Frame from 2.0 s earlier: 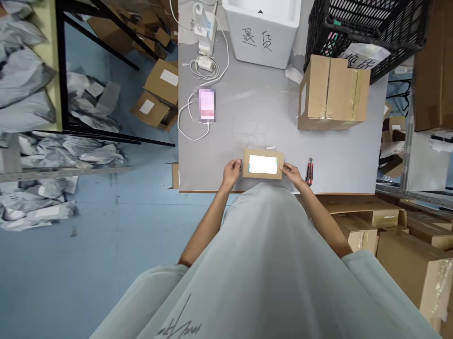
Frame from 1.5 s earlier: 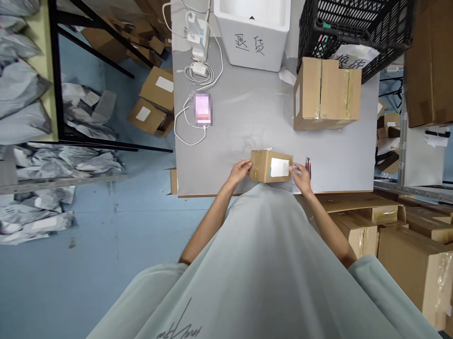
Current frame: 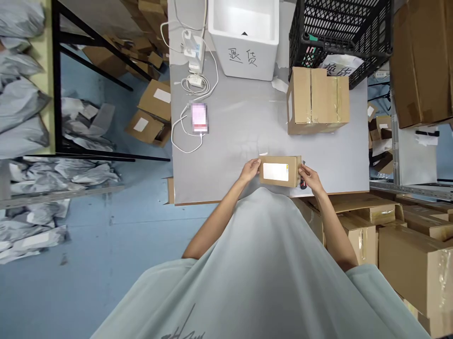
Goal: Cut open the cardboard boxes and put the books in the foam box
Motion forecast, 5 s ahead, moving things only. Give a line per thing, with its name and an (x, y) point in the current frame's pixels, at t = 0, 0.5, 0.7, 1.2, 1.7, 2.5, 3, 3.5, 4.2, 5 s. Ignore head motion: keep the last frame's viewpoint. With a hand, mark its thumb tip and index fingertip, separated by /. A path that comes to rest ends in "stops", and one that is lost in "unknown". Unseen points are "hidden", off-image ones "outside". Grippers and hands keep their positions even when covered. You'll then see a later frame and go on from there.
small taped cardboard box: (280, 170) (264, 171) (264, 170) (261, 177) (261, 177) (261, 177) (264, 175) (270, 174) (270, 174) (264, 177)
red and black utility knife: (303, 177) (303, 177) (303, 177) (303, 177) (303, 177) (303, 177) (301, 170) (265, 178) (255, 180) (297, 176)
pair of larger taped cardboard boxes: (318, 101) (318, 101) (318, 101) (318, 101) (321, 103) (335, 101) stops
left hand: (261, 158)/(261, 161) (245, 173)/(244, 172) (243, 176)/(243, 174) (256, 153)/(249, 146) (301, 115)/(292, 109) (285, 143)/(277, 137) (254, 180)/(243, 162) (250, 186)/(251, 169) stops
right hand: (298, 169)/(298, 164) (285, 169)/(280, 162) (285, 170)/(280, 163) (316, 150)/(315, 146) (341, 119)/(336, 119) (310, 158)/(314, 158) (299, 174)/(303, 170) (267, 182)/(264, 172) (261, 181)/(254, 176) (304, 177)/(291, 174)

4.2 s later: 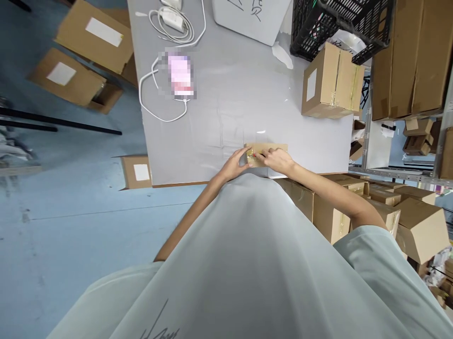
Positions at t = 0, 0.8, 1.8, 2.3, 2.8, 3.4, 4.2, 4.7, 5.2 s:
small taped cardboard box: (265, 154) (258, 157) (263, 155) (284, 147) (270, 147) (275, 149) stops
red and black utility knife: (260, 156) (299, 155) (306, 156) (329, 157) (288, 147) (276, 154) (269, 151) (271, 162) (304, 163)
left hand: (252, 165)/(251, 147) (253, 163)/(246, 147) (286, 165)/(291, 143) (290, 158)/(296, 132) (268, 157)/(263, 136) (263, 139)/(263, 138) (264, 140)/(264, 138) (263, 142)/(263, 141) (285, 151)/(289, 144)
right hand: (267, 158)/(256, 153) (304, 157)/(291, 154) (307, 158)/(302, 156) (327, 154)/(325, 154) (286, 150)/(283, 145) (276, 160)/(275, 148) (272, 162)/(272, 150) (275, 174)/(273, 161) (301, 170)/(302, 161)

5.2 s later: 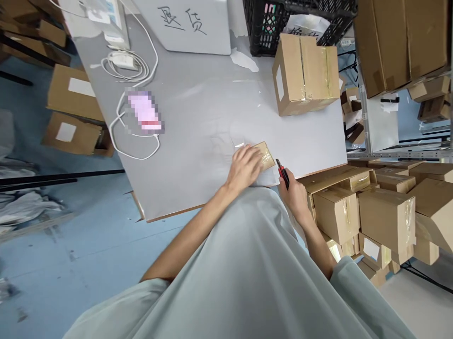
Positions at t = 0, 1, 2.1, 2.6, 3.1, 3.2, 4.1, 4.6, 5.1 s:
small taped cardboard box: (258, 159) (254, 158) (255, 158) (258, 156) (262, 157) (262, 157) (257, 160) (259, 160) (247, 162)
red and black utility knife: (283, 173) (272, 163) (290, 163) (288, 161) (285, 158) (285, 162) (275, 160) (283, 171) (280, 158)
left hand: (260, 165)/(264, 156) (267, 170)/(269, 162) (271, 169)/(272, 156) (270, 168)/(277, 156) (272, 168)/(277, 153) (271, 168)/(275, 154) (271, 169)/(271, 158) (269, 170)/(270, 159) (247, 178)/(242, 147)
right hand: (281, 181)/(283, 169) (273, 170)/(275, 158) (285, 166)/(285, 170) unknown

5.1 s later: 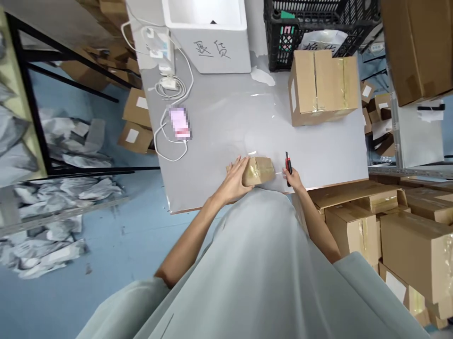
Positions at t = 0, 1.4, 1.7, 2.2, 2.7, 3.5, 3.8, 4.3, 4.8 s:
small taped cardboard box: (253, 170) (254, 172) (253, 171) (252, 171) (254, 172) (264, 174) (263, 174) (264, 173) (268, 168)
red and black utility knife: (288, 169) (278, 165) (246, 178) (244, 176) (244, 176) (297, 170) (295, 172) (297, 173) (292, 169)
left hand: (253, 186)/(250, 157) (235, 182)/(237, 181) (235, 182)/(237, 180) (235, 182)/(237, 181) (236, 181)/(238, 181) (245, 181)/(244, 181) (243, 181)/(240, 178) (278, 183)/(284, 160) (263, 187)/(253, 159)
right hand: (281, 165)/(284, 170) (272, 169)/(275, 165) (245, 182)/(248, 178) (247, 179)/(250, 175) (247, 179)/(249, 176) (299, 170)/(294, 169) (298, 173)/(295, 172) (294, 166)/(294, 171) (290, 170)/(286, 168)

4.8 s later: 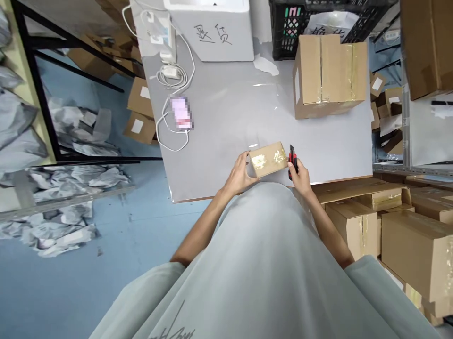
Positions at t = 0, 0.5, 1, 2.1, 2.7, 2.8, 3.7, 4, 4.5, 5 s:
small taped cardboard box: (268, 160) (260, 162) (261, 161) (263, 165) (264, 159) (265, 159) (264, 160) (264, 161) (262, 163) (257, 162)
red and black utility knife: (292, 162) (279, 166) (255, 172) (254, 181) (289, 177) (290, 174) (288, 173) (298, 172) (304, 159) (305, 163)
left hand: (262, 179)/(253, 150) (243, 158)/(244, 156) (242, 159)/(245, 156) (243, 159)/(246, 159) (271, 170)/(274, 160) (274, 171)/(276, 161) (274, 172)/(275, 161) (275, 173)/(276, 162) (247, 170)/(234, 158) (247, 163)/(245, 162)
right hand: (290, 163)/(286, 161) (274, 169)/(275, 164) (252, 177)/(255, 166) (255, 188)/(258, 183) (289, 182)/(291, 170) (289, 178)/(290, 167) (289, 181)/(292, 171) (296, 174)/(298, 166) (302, 164)/(304, 157) (278, 161)/(270, 152)

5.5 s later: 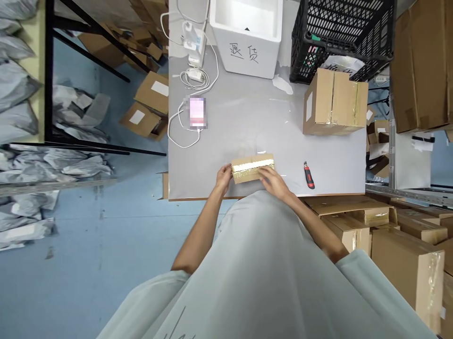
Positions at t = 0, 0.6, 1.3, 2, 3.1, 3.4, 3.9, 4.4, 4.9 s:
small taped cardboard box: (253, 168) (251, 164) (251, 167) (252, 161) (250, 160) (250, 160) (252, 160) (252, 160) (240, 162)
left hand: (234, 166)/(232, 166) (234, 171)/(236, 173) (235, 180)/(232, 170) (244, 171)/(237, 161) (268, 172)/(266, 166) (269, 172)/(268, 168) (257, 170)/(256, 171) (253, 170)/(255, 164) (240, 161)/(246, 159)
right hand: (263, 177)/(257, 169) (272, 168)/(271, 173) (268, 157)/(267, 155) (258, 162)/(265, 146) (274, 167)/(270, 165) (275, 168)/(271, 165) (270, 168)/(266, 168) (261, 170)/(255, 166) (263, 168)/(267, 149)

